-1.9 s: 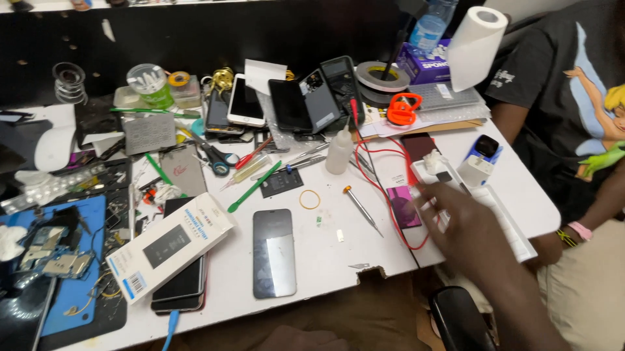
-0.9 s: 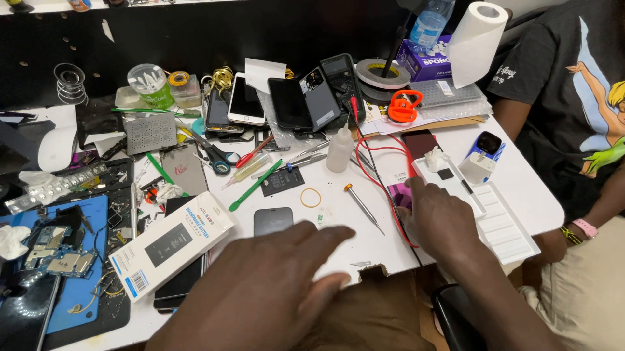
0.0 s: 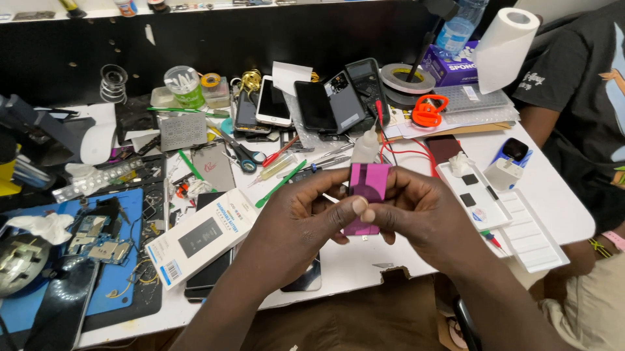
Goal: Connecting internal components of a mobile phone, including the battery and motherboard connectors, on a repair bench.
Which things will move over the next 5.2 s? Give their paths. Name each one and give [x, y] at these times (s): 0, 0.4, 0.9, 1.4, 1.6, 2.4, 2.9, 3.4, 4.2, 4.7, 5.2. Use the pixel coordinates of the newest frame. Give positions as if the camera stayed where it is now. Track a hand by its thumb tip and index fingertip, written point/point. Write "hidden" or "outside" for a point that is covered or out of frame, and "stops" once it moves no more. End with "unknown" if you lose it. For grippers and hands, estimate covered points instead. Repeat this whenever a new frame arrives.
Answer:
black replacement phone battery: [365, 199] [390, 198] [395, 206] [384, 203] [392, 211] [372, 190] [355, 176] [386, 208] [373, 209] [383, 220] [384, 224]
pink protective film: [367, 195] [392, 194] [393, 204] [386, 200] [389, 209] [374, 188] [352, 166] [402, 183] [382, 193] [407, 198] [407, 210]
left hand: [361, 200]/[371, 178] [385, 213]/[401, 181] [381, 220]/[402, 173] [371, 213]/[386, 167] [375, 224]/[397, 180] [356, 189]/[374, 161] [353, 187]/[345, 134] [376, 213]/[385, 169] [361, 199]/[383, 165] [373, 215]/[394, 179] [380, 226]/[399, 184]
right hand: [362, 212]/[366, 202] [400, 188]/[399, 175] [405, 176]/[403, 177] [400, 184]/[402, 178] [407, 171]/[409, 174] [392, 186]/[392, 173] [371, 209]/[366, 205] [421, 159]/[422, 163] [388, 210]/[401, 153] [412, 185]/[406, 186] [421, 188]/[408, 192]

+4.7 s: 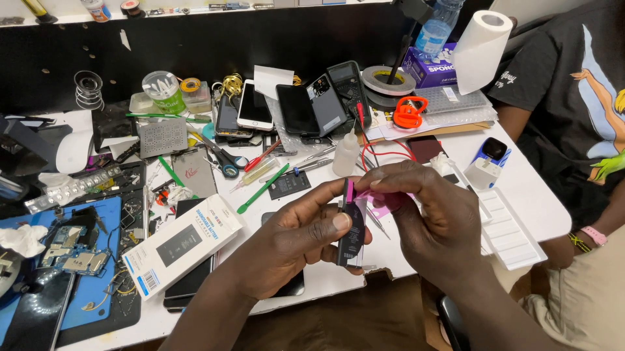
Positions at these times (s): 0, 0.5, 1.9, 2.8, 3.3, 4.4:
black replacement phone battery: [351, 225] [353, 229] [317, 236] [351, 262] [356, 262] [349, 287]
pink protective film: [376, 202] [375, 214] [420, 156] stops
left hand: [346, 220]/[369, 182] [353, 230]/[375, 187] [331, 242]/[311, 211] [331, 274]/[336, 252] [325, 266]/[332, 263] [307, 279]/[315, 277]
right hand: [385, 188]/[378, 189] [392, 191]/[379, 195] [328, 267]/[336, 250] [356, 269]/[359, 261] [352, 274]/[350, 263] [342, 292]/[342, 281]

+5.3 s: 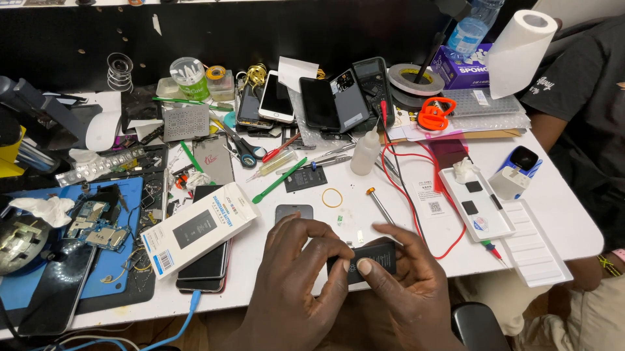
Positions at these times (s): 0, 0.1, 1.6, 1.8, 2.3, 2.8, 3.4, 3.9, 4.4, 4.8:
black replacement phone battery: [364, 263] [367, 262] [379, 247] [366, 257] [373, 270] [375, 273] [350, 271] [332, 265] [335, 274] [336, 275]
left hand: [342, 257]/[346, 250] [343, 261]/[347, 253] [333, 270]/[337, 256] [321, 252]/[339, 254] [314, 237]/[317, 229] [326, 284]/[327, 265] [365, 273]/[363, 264] [356, 257]/[352, 264] [351, 277]/[348, 279] [349, 278]/[336, 285]
right hand: [364, 265]/[377, 228] [365, 266]/[372, 240] [383, 247]/[400, 231] [370, 263]/[391, 251] [398, 287]/[403, 295] [396, 288]/[403, 301] [362, 280]/[380, 272] [371, 268]/[370, 255] [366, 268]/[358, 260] [363, 271]/[357, 262]

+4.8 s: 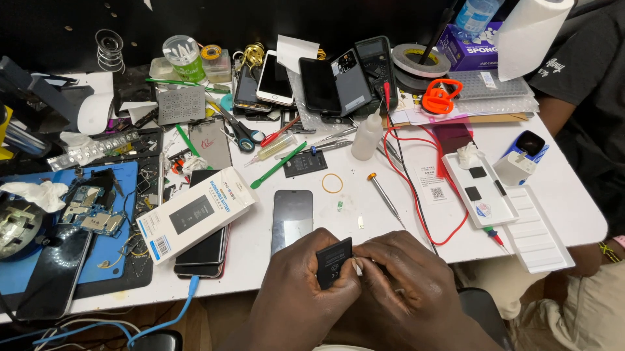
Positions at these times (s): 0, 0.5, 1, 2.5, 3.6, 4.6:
black replacement phone battery: [335, 263] [332, 259] [331, 258] [350, 235] [356, 236] [307, 234]
smartphone with loose black screen: [292, 224] [292, 224] [292, 224] [292, 224] [293, 235] [276, 233]
left hand: [348, 266]/[335, 273] [349, 268]/[341, 274] [345, 265]/[343, 270] [360, 245]/[358, 219] [295, 225]/[282, 196] [298, 279]/[284, 202]
right hand: [363, 259]/[356, 250] [362, 257]/[358, 260] [361, 263]/[351, 253] [368, 243]/[375, 233] [356, 227]/[359, 215] [308, 227]/[307, 211]

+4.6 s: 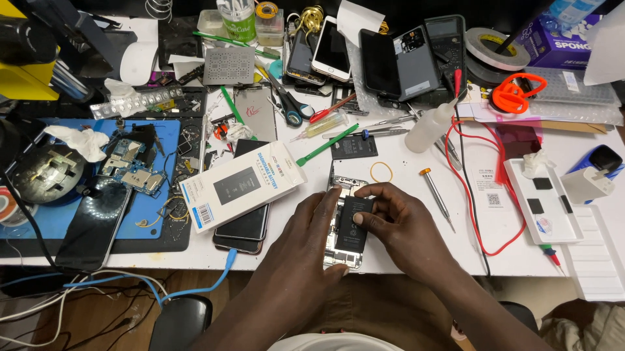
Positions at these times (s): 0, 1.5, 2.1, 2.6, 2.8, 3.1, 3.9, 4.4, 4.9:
black replacement phone battery: [353, 224] [352, 222] [352, 223] [361, 218] [359, 219] [357, 220] [359, 244] [353, 249] [347, 249]
smartphone with loose black screen: [345, 224] [345, 219] [346, 219] [345, 217] [345, 218] [345, 217] [340, 237] [345, 240] [346, 238]
left hand: [342, 271]/[339, 188] [331, 265]/[338, 188] [333, 266]/[337, 189] [341, 256]/[337, 187] [333, 230]/[338, 190] [325, 234]/[340, 201] [335, 271]/[337, 193] [308, 231]/[332, 207] [315, 227]/[328, 213]
right hand: [356, 217]/[356, 200] [355, 210]/[352, 199] [354, 210]/[352, 199] [360, 204]/[357, 191] [358, 207]/[356, 192] [357, 207]/[361, 195] [373, 235]/[358, 226] [355, 268]/[339, 229] [348, 268]/[336, 231]

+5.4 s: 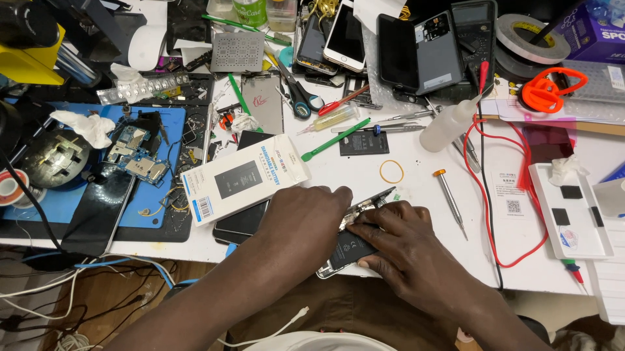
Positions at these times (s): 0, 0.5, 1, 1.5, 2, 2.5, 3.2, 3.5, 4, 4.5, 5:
right hand: [360, 257]/[345, 227] [361, 257]/[346, 229] [364, 256]/[346, 228] [365, 256]/[346, 231] [363, 255]/[346, 231] [363, 256]/[347, 230] [363, 258]/[348, 228] [363, 254]/[346, 231] [361, 259]/[352, 229] [377, 256]/[376, 246] [377, 257]/[378, 250]

